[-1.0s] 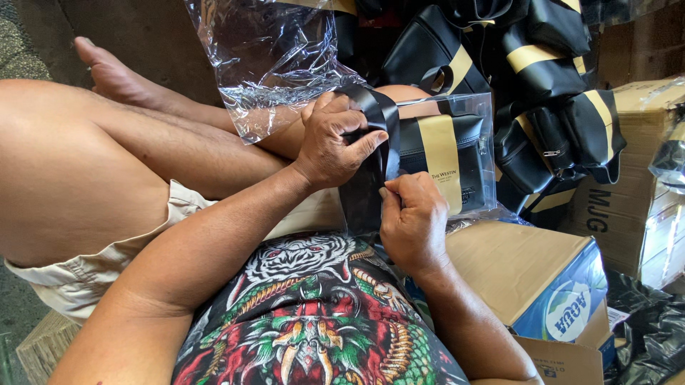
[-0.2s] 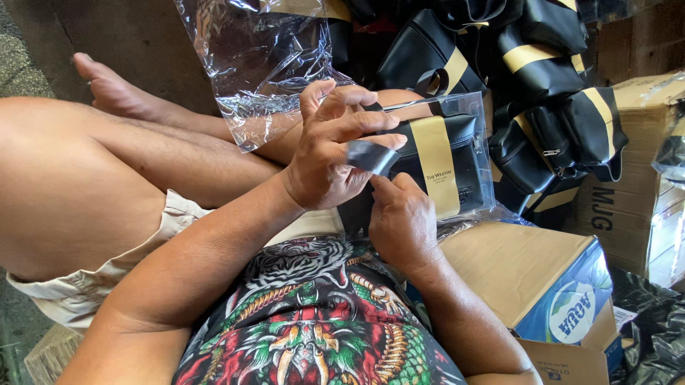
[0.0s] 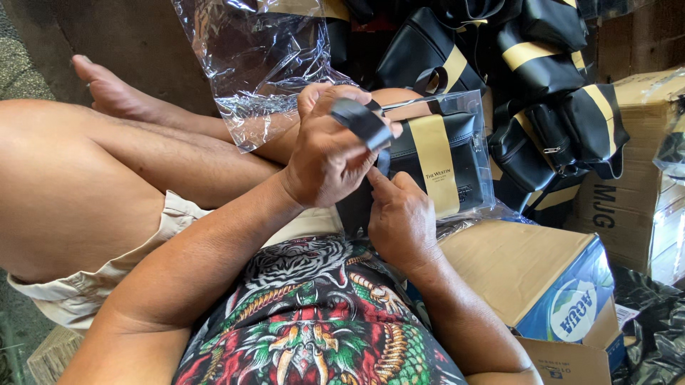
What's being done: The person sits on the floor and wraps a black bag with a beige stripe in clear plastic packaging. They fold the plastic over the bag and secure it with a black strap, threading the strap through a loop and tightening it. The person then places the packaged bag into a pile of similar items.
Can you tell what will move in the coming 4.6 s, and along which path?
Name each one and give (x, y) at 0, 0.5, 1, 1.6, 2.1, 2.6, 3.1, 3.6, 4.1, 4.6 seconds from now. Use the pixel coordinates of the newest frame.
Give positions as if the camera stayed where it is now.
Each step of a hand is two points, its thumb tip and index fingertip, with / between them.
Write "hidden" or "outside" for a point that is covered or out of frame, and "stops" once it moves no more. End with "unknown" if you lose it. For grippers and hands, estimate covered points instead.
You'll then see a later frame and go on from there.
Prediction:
black satin ribbon: (371, 134) (375, 132) (374, 131) (376, 130) (377, 132) (379, 133) (378, 135) (379, 152) (378, 142) (378, 134)
left hand: (388, 136)/(393, 132) (374, 146)/(356, 142) (369, 132)/(353, 135) (368, 130)/(353, 135) (369, 149)/(352, 141) (371, 158)/(359, 151) (367, 142)/(356, 146) (365, 144)/(356, 147) (372, 144)/(356, 142) (366, 144)/(362, 135)
right hand: (379, 189)/(365, 166) (378, 191)/(368, 163) (369, 184)/(368, 162) (376, 191)/(369, 160) (378, 188)/(368, 159) (383, 189)/(370, 162) (381, 187)/(371, 170) (398, 172)/(391, 173) (381, 182)/(381, 185) (356, 183)/(367, 208)

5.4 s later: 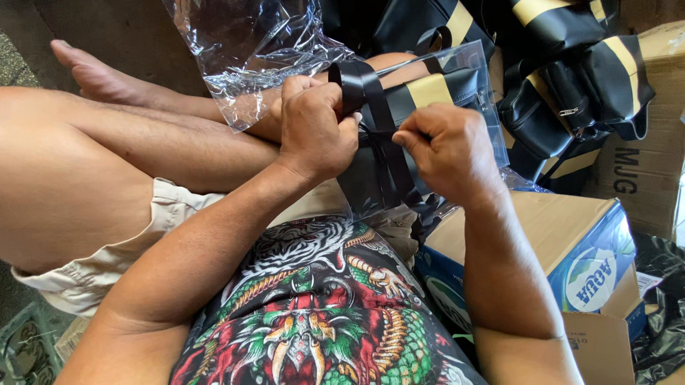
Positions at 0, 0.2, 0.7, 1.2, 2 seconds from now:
black satin ribbon: (378, 133) (375, 130) (371, 129) (367, 124) (354, 96)
left hand: (353, 118)/(344, 120) (352, 118)/(341, 117) (347, 123)/(334, 117) (341, 124)/(332, 107) (322, 85)/(303, 89)
right hand: (397, 134)/(400, 138) (397, 127)/(403, 131) (407, 116)/(422, 124) (405, 108)/(417, 119) (474, 110)/(488, 113)

